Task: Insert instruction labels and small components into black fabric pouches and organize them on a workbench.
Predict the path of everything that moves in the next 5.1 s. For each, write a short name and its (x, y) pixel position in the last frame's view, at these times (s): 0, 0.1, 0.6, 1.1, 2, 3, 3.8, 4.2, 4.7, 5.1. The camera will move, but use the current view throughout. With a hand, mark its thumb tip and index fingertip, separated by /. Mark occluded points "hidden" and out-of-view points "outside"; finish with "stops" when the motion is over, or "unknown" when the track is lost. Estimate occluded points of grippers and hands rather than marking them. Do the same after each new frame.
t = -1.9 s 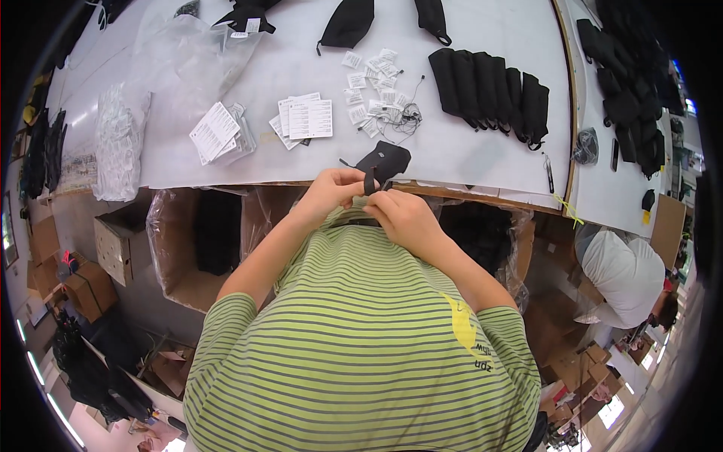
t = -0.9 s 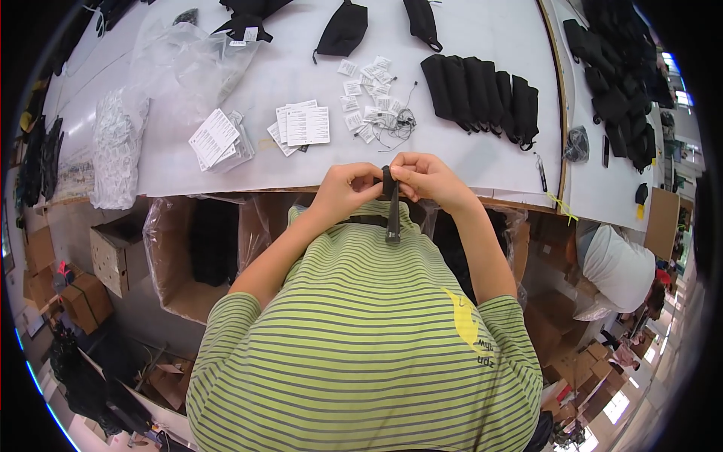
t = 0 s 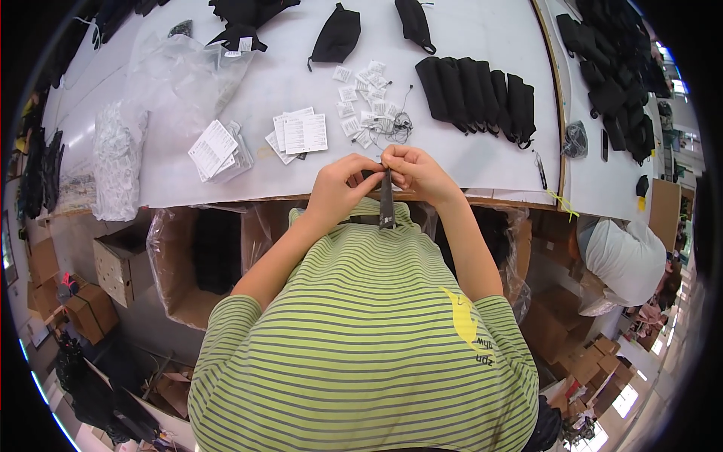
black fabric zip pouch: (371, 177) (371, 176) (368, 174) (376, 151) (379, 144) (345, 161) (359, 177) (368, 188) (375, 154) (385, 151)
black folded hang tag: (386, 203) (382, 202) (387, 184) (423, 169) (430, 167) (375, 156) (391, 142) (382, 152) (402, 162) (429, 168)
left hand: (379, 178)/(378, 170) (377, 176)/(375, 169) (366, 160)/(363, 163) (389, 132)/(387, 130) (393, 109)/(393, 109) (312, 143)/(320, 147) (370, 167)/(368, 168) (370, 173)/(363, 167) (364, 183)/(357, 162) (370, 159)/(364, 150)
right hand: (387, 156)/(385, 168) (386, 156)/(384, 167) (375, 152)/(375, 153) (399, 138)/(400, 139) (435, 153)/(437, 154) (349, 178)/(354, 177) (387, 155)/(388, 150) (376, 168)/(383, 159) (408, 137)/(411, 130) (456, 153)/(457, 147)

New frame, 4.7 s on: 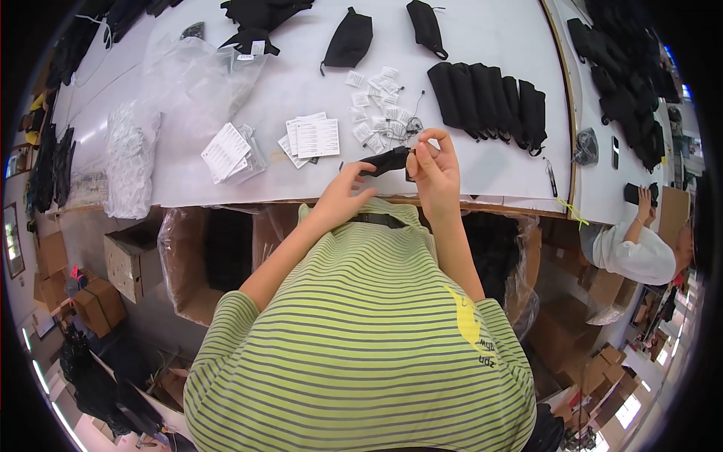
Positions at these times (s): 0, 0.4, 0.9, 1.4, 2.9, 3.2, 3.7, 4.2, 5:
black fabric zip pouch: (386, 160) (398, 157) (402, 169) (387, 202) (328, 217) (354, 218) (366, 222) (359, 201) (392, 165)
black folded hang tag: (412, 169) (439, 176) (447, 177) hidden (461, 166) (485, 130) (447, 118) (446, 104) hidden
left hand: (374, 188)/(369, 168) (381, 165)/(375, 156) (380, 173)/(378, 163) (363, 215)/(369, 201) (311, 229)/(307, 218) (334, 228)/(329, 218) (353, 233)/(346, 222) (349, 214)/(336, 201) (366, 107)/(360, 99)
right hand: (418, 145)/(421, 138) (466, 161)/(467, 155) (487, 179)/(486, 174) (421, 193)/(383, 159) (456, 173)/(457, 165) (482, 124)/(477, 121) (454, 104)/(445, 122) (445, 99)/(439, 104) (416, 193)/(438, 191)

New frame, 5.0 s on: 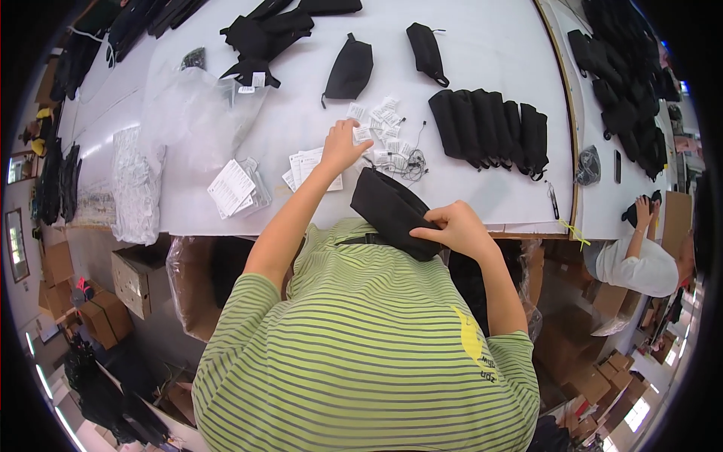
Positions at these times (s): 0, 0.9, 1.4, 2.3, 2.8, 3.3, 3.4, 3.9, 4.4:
black fabric zip pouch: (393, 211) (343, 158) (382, 210) (352, 170) (377, 175) (556, 147) stops
black folded hang tag: hidden hidden hidden hidden hidden (318, 170) (318, 170) (311, 168) (322, 194)
left hand: (369, 141)/(363, 132) (348, 181)/(348, 158) (385, 220)/(384, 197) (330, 174)/(341, 161) (345, 170)/(337, 154) (320, 188)/(295, 164) (316, 187)/(288, 166) (295, 179)/(285, 177) (334, 192)/(318, 178)
right hand: (417, 234)/(438, 230) (387, 202)/(395, 197) (429, 166)/(424, 153) (368, 233)/(379, 204) (428, 190)/(437, 175) (557, 165)/(562, 169) (552, 168)/(555, 168) (389, 184)/(389, 178) (394, 195)/(399, 192)

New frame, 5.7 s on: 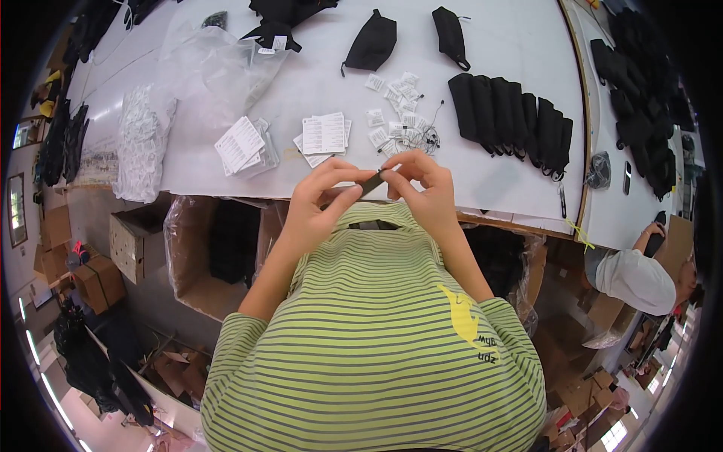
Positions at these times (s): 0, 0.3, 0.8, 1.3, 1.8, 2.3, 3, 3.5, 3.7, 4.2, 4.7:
black fabric zip pouch: (372, 43) (372, 43) (372, 43) (377, 55) (371, 79) (350, 120) (360, 175) (364, 162) (361, 167) (358, 164) (379, 193)
black folded hang tag: (371, 184) (355, 205) (400, 162) (404, 90) (420, 104) (369, 146) (374, 132) (382, 146) (376, 136) (409, 175) (419, 144)
thin black tag string: (382, 171) (376, 173) (407, 118) (432, 91) (430, 114) (360, 135) (371, 146) (373, 144) (373, 144) (392, 149) (436, 166)
left hand: (349, 185)/(362, 168) (368, 173)/(372, 165) (399, 127)/(396, 126) (386, 23)/(364, 23) (401, 102)/(401, 92) (344, 139)/(343, 133) (360, 147)/(361, 149) (365, 148)/(364, 149) (365, 148)/(364, 150) (362, 139)/(367, 128) (351, 191)/(359, 175)
right hand: (384, 176)/(388, 171) (378, 177)/(382, 173) (410, 125)/(411, 128) (428, 93)/(425, 96) (424, 115)/(423, 116) (358, 137)/(359, 134) (382, 137)/(384, 140) (379, 137)/(375, 146) (379, 138)/(375, 146) (394, 139)/(392, 147) (471, 132)/(455, 153)

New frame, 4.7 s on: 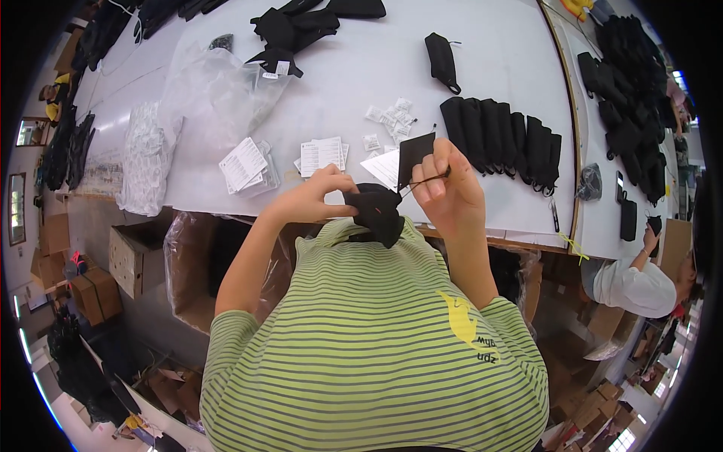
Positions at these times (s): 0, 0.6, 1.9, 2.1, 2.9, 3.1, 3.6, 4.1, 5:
black fabric zip pouch: (375, 212) (374, 257) (357, 245) (332, 230) (387, 243) (387, 238) (405, 230) (426, 200) (414, 170)
black folded hang tag: (409, 162) (442, 257) (434, 228) (433, 226) (478, 163) (477, 156) hidden hidden hidden
thin black tag string: (425, 181) (471, 289) (409, 200) (403, 192) (446, 207) (449, 202) hidden hidden hidden
small white sachet: (372, 142) (372, 142) (372, 142) (372, 142) (372, 142) (372, 142) (372, 142) (365, 139) (413, 175)
left hand: (348, 210)/(356, 195) (349, 267)/(347, 255) (336, 258)/(332, 246) (319, 237)/(314, 223) (365, 259)/(358, 248) (365, 252)/(360, 239) (387, 225)/(389, 215) (367, 145)/(364, 133) (231, 371)/(237, 400)
right hand: (455, 149)/(442, 169) (525, 278)/(510, 281) (394, 267)/(380, 237) (425, 226)/(421, 230) (488, 165)/(475, 173) (483, 159)/(472, 170) (405, 228)/(413, 228) (422, 233)/(433, 231) (436, 216)/(433, 203)

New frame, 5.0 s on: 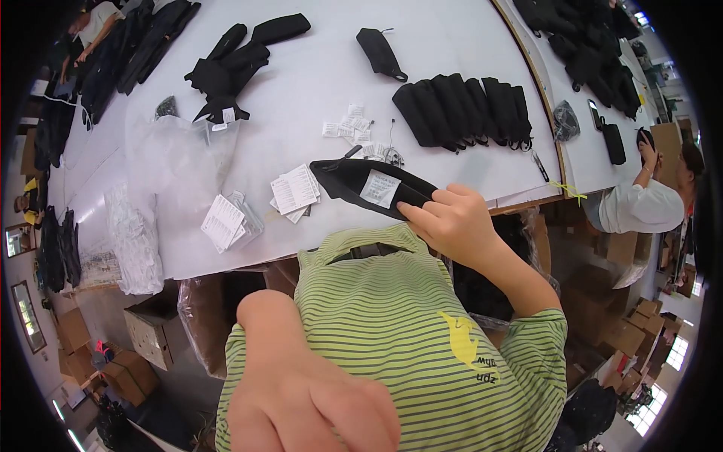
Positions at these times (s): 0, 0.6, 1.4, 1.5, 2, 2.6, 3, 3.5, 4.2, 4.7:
black fabric zip pouch: (376, 189) (381, 178) (333, 175) (349, 186) (320, 183) (338, 162) (358, 190) (431, 132) (528, 113) (536, 115)
left hand: (261, 433)/outside outside (320, 172)/(324, 159) (339, 182)/(341, 166) (313, 166)/(326, 159) (305, 165)/(316, 150) (324, 191)/(308, 159) (308, 180)/(292, 172) (283, 203)/(262, 202) (286, 181)/(271, 184)
right hand: (416, 218)/(409, 208) (419, 211)/(413, 198) (397, 188)/(407, 176) (395, 168)/(404, 151) (363, 198)/(364, 194) (353, 215)/(361, 164) (379, 216)/(370, 183) (456, 158)/(452, 141) (529, 121)/(536, 119) (394, 181)/(398, 173)

